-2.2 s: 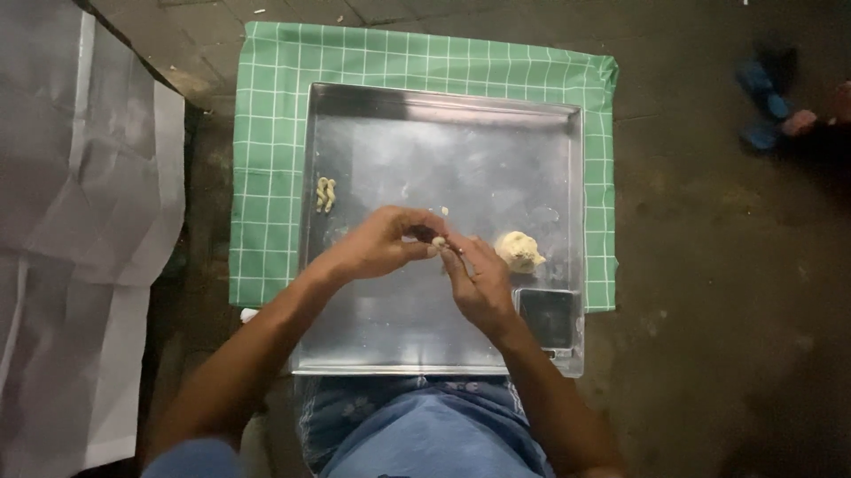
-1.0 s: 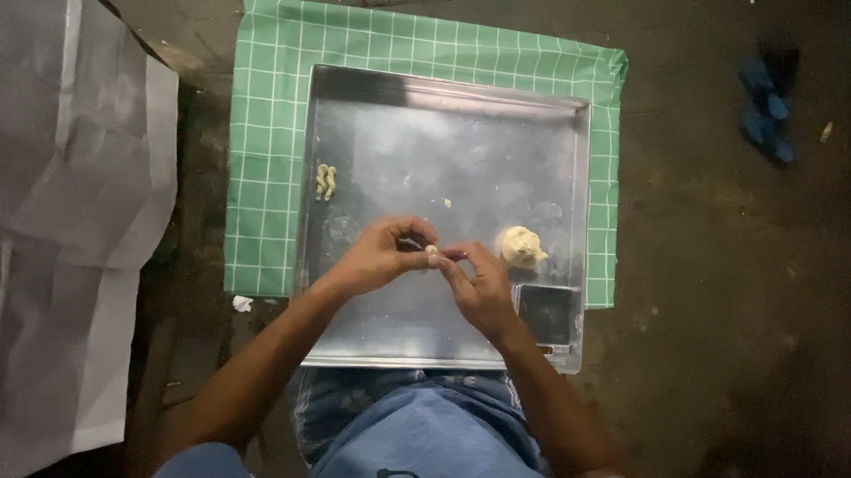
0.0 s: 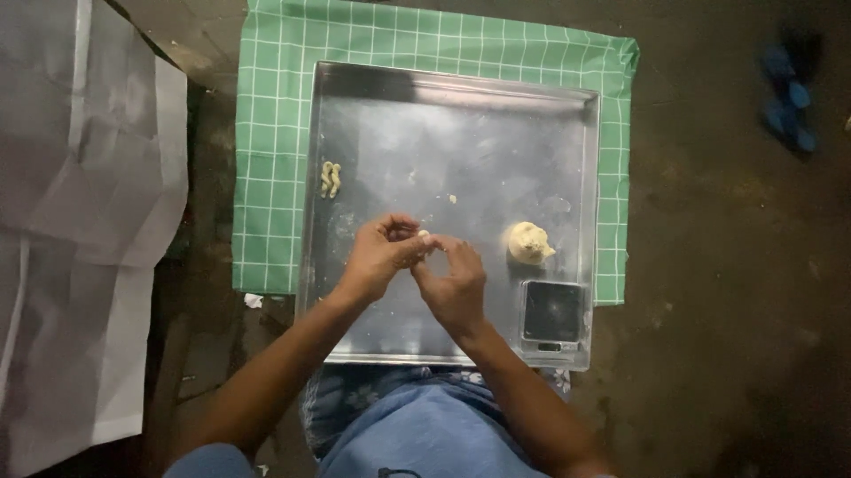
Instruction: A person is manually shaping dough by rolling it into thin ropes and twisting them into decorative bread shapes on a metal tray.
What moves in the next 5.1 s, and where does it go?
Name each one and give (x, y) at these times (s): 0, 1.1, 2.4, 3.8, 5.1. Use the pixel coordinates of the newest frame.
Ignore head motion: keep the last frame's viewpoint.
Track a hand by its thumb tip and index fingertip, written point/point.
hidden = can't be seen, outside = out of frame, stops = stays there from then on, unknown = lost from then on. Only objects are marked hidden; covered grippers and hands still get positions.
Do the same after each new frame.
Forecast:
twisted dough rope: (423, 239) (415, 246) (415, 251) (407, 252) (413, 269)
left hand: (433, 238)/(420, 226) (421, 240)/(413, 219) (421, 243)/(411, 227) (413, 238)/(400, 228) (414, 241)/(405, 234)
right hand: (410, 254)/(426, 241) (413, 267)/(413, 250) (412, 264)/(418, 261) (417, 265)/(409, 260) (420, 279)/(421, 269)

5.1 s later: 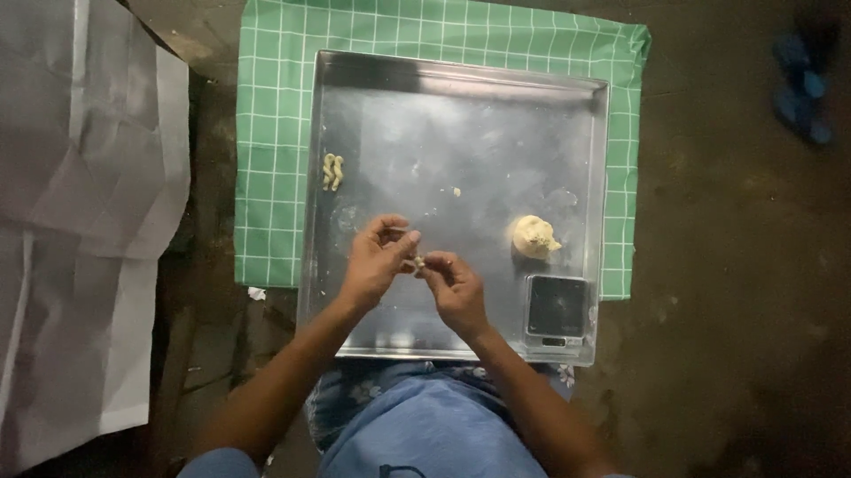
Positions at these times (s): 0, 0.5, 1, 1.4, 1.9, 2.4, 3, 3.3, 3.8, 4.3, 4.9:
twisted dough rope: (416, 262) (423, 260) (419, 255) (412, 254) (411, 259) (410, 257) (409, 259) (400, 255) (409, 263) (421, 269) (371, 193)
left hand: (417, 233)/(408, 225) (420, 236)/(415, 228) (413, 234)/(405, 225) (401, 244)/(394, 230) (401, 250)/(397, 237) (419, 270)/(396, 238) (421, 275)/(395, 238) (410, 268)/(385, 235) (407, 266)/(396, 241) (421, 286)/(409, 245) (354, 199)/(356, 197)
right hand: (424, 272)/(425, 261) (434, 262)/(430, 263) (430, 267)/(428, 258) (423, 269)/(425, 264) (422, 273)/(423, 269) (422, 279)/(424, 273) (421, 283)/(416, 276) (434, 294)/(428, 273) (531, 240)/(538, 232) (413, 262)/(409, 257) (367, 184)/(365, 180)

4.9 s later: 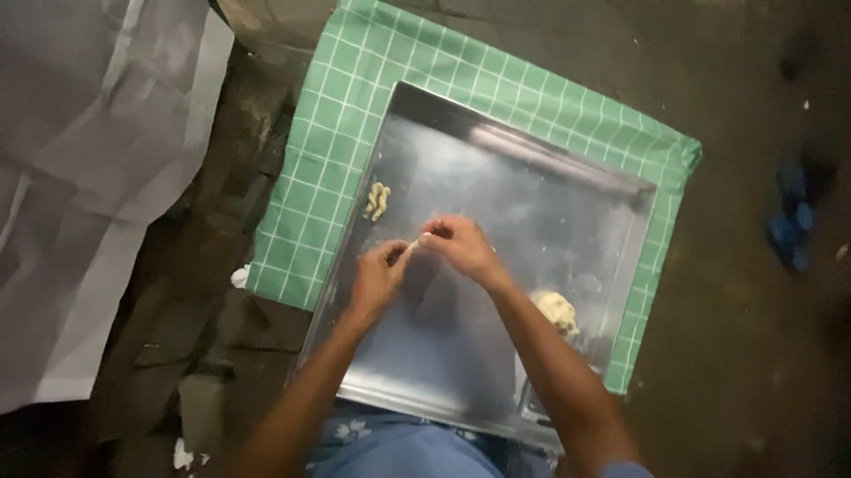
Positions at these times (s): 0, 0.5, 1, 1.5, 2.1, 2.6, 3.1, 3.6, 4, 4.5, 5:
twisted dough rope: (416, 243) (385, 199) stops
small dough piece: hidden hidden hidden hidden hidden hidden hidden (575, 316) (579, 342) (566, 310) (580, 365)
left hand: (409, 253)/(409, 250) (385, 213)/(378, 211) (378, 211)/(375, 213) (380, 213)/(374, 213) (476, 297)/(474, 283) (539, 322)/(557, 293) (548, 313)/(557, 299) (552, 312)/(555, 301) (554, 314)/(557, 301) (552, 310)/(554, 304) (547, 330)/(556, 303)
right hand: (425, 242)/(423, 236) (392, 180)/(388, 171) (393, 190)/(390, 180) (396, 189)/(390, 173) (543, 325)/(565, 313) (564, 320)/(571, 309) (566, 322)/(571, 311) (570, 321)/(571, 319) (583, 335)/(583, 335) (562, 312)/(568, 314) (588, 375)/(580, 367)

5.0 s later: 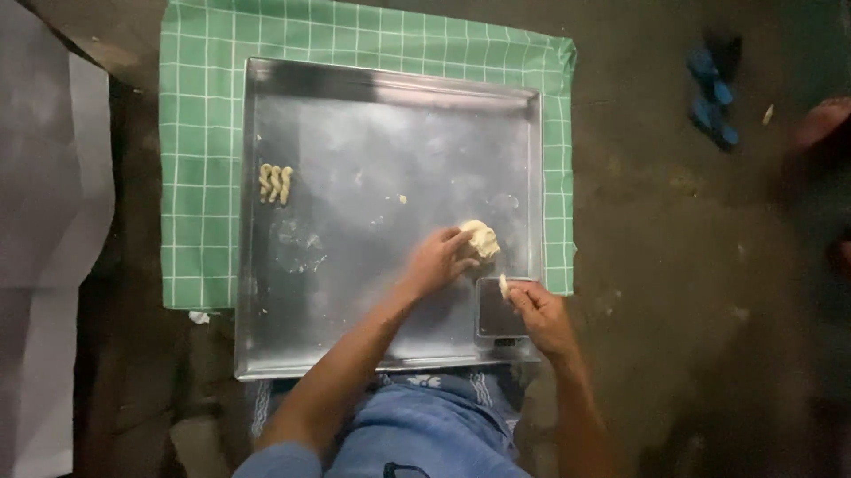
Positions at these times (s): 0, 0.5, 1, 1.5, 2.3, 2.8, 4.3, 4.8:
small dough piece: (504, 285) (497, 308) (500, 319) (478, 313) (404, 306) (405, 306) (409, 304) (409, 293)
left hand: (471, 265)/(471, 236) (422, 316)/(418, 298) (412, 330)/(414, 315) (409, 326)/(410, 314) (401, 309)/(403, 305) (401, 306)/(402, 302) (410, 307)/(410, 301) (402, 291)/(409, 291)
right hand: (512, 292)/(505, 289) (513, 323)/(520, 313) (495, 331)/(511, 323) (478, 321)/(479, 315) (405, 314)/(407, 307) (401, 318)/(403, 307) (408, 310)/(413, 303) (393, 307)/(404, 289)

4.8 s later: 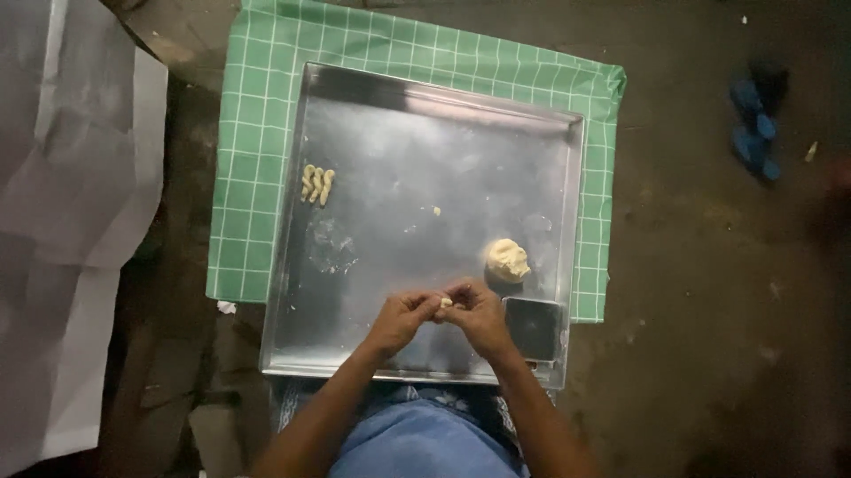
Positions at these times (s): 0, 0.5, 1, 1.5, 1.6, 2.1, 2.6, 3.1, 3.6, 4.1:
small dough piece: (445, 303) (433, 284) (441, 289) (441, 294) (441, 291) (441, 284) (430, 284) (434, 293) (415, 267) hidden
left hand: (438, 300)/(444, 300) (434, 284)/(437, 283) (446, 290)/(454, 289) (436, 287)/(450, 295) (440, 291)/(455, 292) (440, 280)/(454, 282) (440, 295)/(434, 272) (442, 301)/(440, 294) (413, 275)/(414, 266) (425, 267)/(420, 266)
right hand: (430, 315)/(442, 299) (427, 302)/(437, 279) (438, 292)/(442, 288) (440, 295)/(443, 286) (443, 300)/(444, 290) (438, 290)/(442, 283) (436, 299)/(434, 282) (440, 295)/(444, 299) (522, 265)/(518, 263) (515, 274)/(516, 264)

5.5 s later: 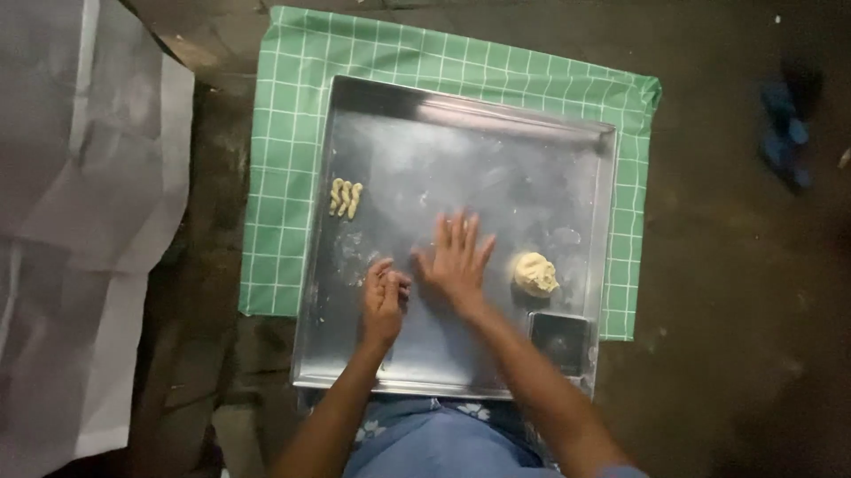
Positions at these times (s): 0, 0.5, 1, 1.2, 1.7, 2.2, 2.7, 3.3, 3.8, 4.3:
right hand: (418, 253)/(443, 218) (417, 334)/(436, 294) (424, 250)/(454, 219) (415, 273)/(445, 238) (426, 264)/(451, 232) (417, 309)/(439, 275) (412, 293)/(441, 259) (419, 261)/(448, 224) (433, 230)/(466, 202) (416, 287)/(443, 250)

